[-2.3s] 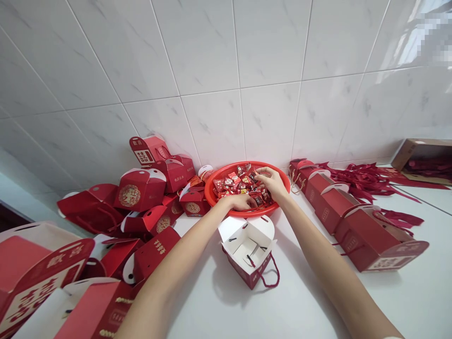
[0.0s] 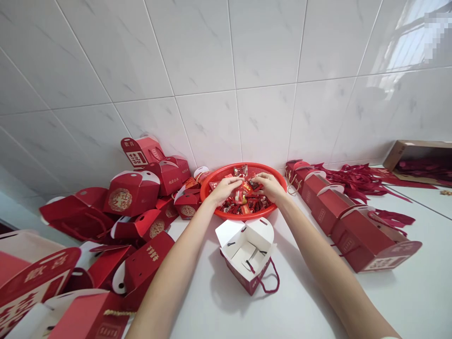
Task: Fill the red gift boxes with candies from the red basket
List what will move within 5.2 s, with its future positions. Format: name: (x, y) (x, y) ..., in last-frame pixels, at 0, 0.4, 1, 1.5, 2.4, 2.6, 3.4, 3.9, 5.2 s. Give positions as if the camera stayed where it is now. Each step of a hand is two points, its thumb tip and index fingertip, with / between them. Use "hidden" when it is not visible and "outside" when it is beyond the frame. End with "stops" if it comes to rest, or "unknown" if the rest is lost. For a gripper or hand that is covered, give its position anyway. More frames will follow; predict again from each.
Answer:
left hand: (245, 182)/(247, 181) (244, 181)/(244, 180) (242, 217)/(242, 218) (245, 195)/(248, 190) (252, 200)/(249, 196) (244, 215)/(248, 214) (239, 191)/(245, 182) (239, 183)/(242, 178) (240, 216)/(242, 210)

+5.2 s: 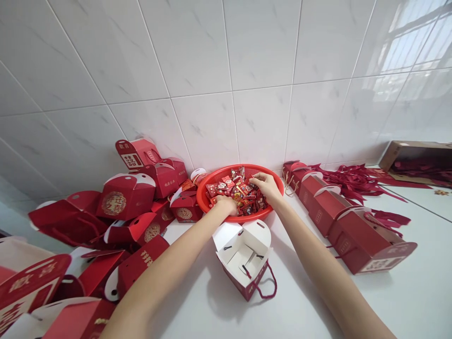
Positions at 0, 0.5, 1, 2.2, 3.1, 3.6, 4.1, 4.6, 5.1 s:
left hand: (237, 218)/(240, 212) (232, 217)/(235, 217) (240, 187)/(240, 188) (232, 206)/(232, 205) (237, 190)/(235, 182) (240, 184)/(238, 181) (239, 184)/(240, 184) (241, 187)/(241, 185) (241, 196)/(242, 185)
right hand: (249, 179)/(252, 181) (249, 179)/(252, 181) (253, 176)/(254, 177) (253, 176)/(255, 178) (252, 176)/(254, 179) (246, 182)/(248, 182) (245, 187)/(244, 184) stops

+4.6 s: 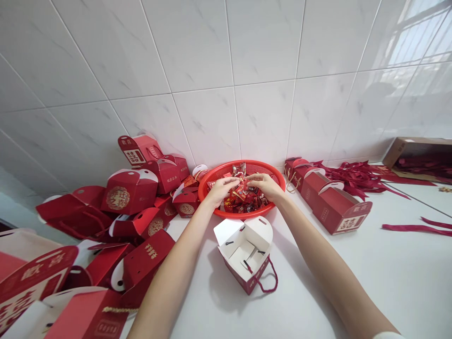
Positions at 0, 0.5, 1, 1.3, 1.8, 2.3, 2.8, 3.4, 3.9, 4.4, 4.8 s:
red gift box with dark red cord handles: (244, 258) (244, 258) (244, 258) (244, 258) (244, 258) (244, 258) (245, 270) (245, 267) (244, 269) (242, 266) (249, 263)
handful of red wrapped candies: (242, 190) (242, 189) (242, 189) (242, 183) (245, 238) (244, 265) (245, 269) hidden hidden hidden hidden
left hand: (242, 182)/(243, 181) (243, 192)/(243, 181) (243, 191)/(241, 180) (241, 184)/(239, 174) (239, 226)/(248, 211) (224, 245)/(226, 231) (227, 287)/(235, 257) (234, 263)/(230, 249) (239, 266)/(246, 246) (241, 267)/(233, 243) (250, 262)/(241, 235)
right hand: (247, 184)/(244, 181) (246, 186)/(244, 181) (247, 185)/(244, 182) (246, 178)/(245, 173) (240, 216)/(236, 213) (259, 228)/(267, 222) (269, 260)/(246, 227) (254, 245)/(243, 225) (253, 266)/(250, 254) (265, 272)/(274, 257) (266, 252)/(261, 240)

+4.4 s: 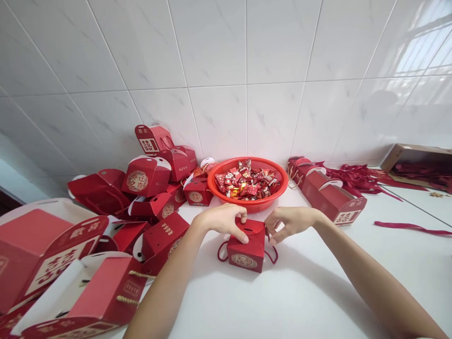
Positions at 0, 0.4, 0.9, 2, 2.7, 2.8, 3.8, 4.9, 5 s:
red gift box with dark red cord handles: (246, 247) (254, 244) (264, 247) (264, 248) (261, 247) (262, 244) (266, 244) (368, 238) (374, 234)
left hand: (248, 244)/(240, 226) (256, 241)/(247, 221) (243, 238)/(250, 222) (237, 245)/(246, 224) (237, 240)/(247, 228) (239, 234)/(247, 226) (252, 226)/(250, 221) (246, 201)/(244, 197) (243, 198)/(240, 196)
right hand: (269, 249)/(277, 239) (273, 229)/(267, 222) (260, 238)/(258, 232) (263, 239)/(262, 232) (266, 236)/(263, 229) (267, 234)/(264, 227) (267, 226)/(266, 225) (357, 194)/(365, 205) (357, 193)/(366, 203)

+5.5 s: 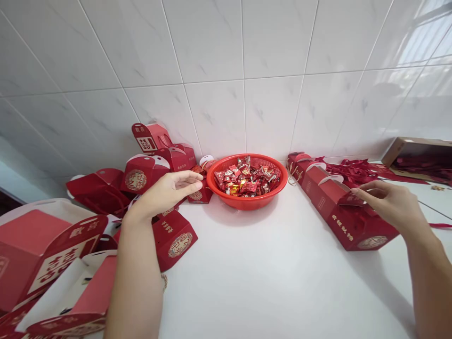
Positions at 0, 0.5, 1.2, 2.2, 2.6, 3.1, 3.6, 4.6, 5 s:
red gift box with gold emblem, no cord: (172, 239) (175, 240) (204, 247) (228, 233) (234, 232) (234, 226) (233, 228) (245, 233) (242, 232)
left hand: (209, 184)/(205, 183) (195, 208)/(187, 204) (210, 206)/(206, 208) (226, 214)/(231, 206) (236, 233)/(226, 235) (229, 238)/(239, 210) (228, 238)/(231, 206) (240, 233)/(234, 220) (237, 194)/(234, 194)
right hand: (351, 189)/(357, 194) (270, 218)/(266, 217) (210, 266)/(207, 220) (238, 258)/(229, 197) (247, 221)/(248, 223) (247, 231)/(255, 227) (241, 236)/(246, 225) (263, 241)/(256, 212) (261, 180)/(263, 183)

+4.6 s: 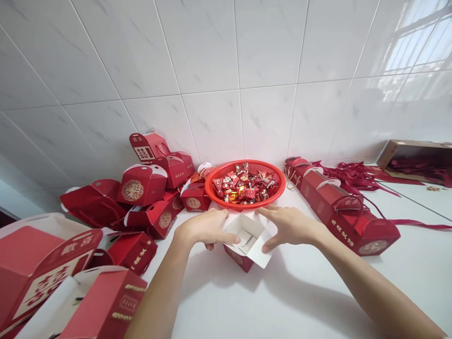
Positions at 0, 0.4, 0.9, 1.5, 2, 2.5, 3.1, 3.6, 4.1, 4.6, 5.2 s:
left hand: (240, 242)/(234, 229) (236, 203)/(233, 202) (244, 202)/(243, 202) (248, 199)/(245, 190) (241, 189)/(241, 180) (244, 184)/(241, 178) (245, 185)/(245, 180) (246, 197)/(247, 190) (250, 200)/(245, 195) (250, 181)/(248, 172) (248, 185)/(248, 168)
right hand: (264, 250)/(256, 220) (260, 187)/(262, 190) (256, 207)/(248, 188) (246, 191)/(246, 184) (248, 182)/(251, 176) (249, 178)/(254, 174) (238, 179)/(240, 179) (254, 167)/(259, 170) (254, 172)/(255, 169) (251, 173)/(253, 170) (248, 176)/(251, 177)

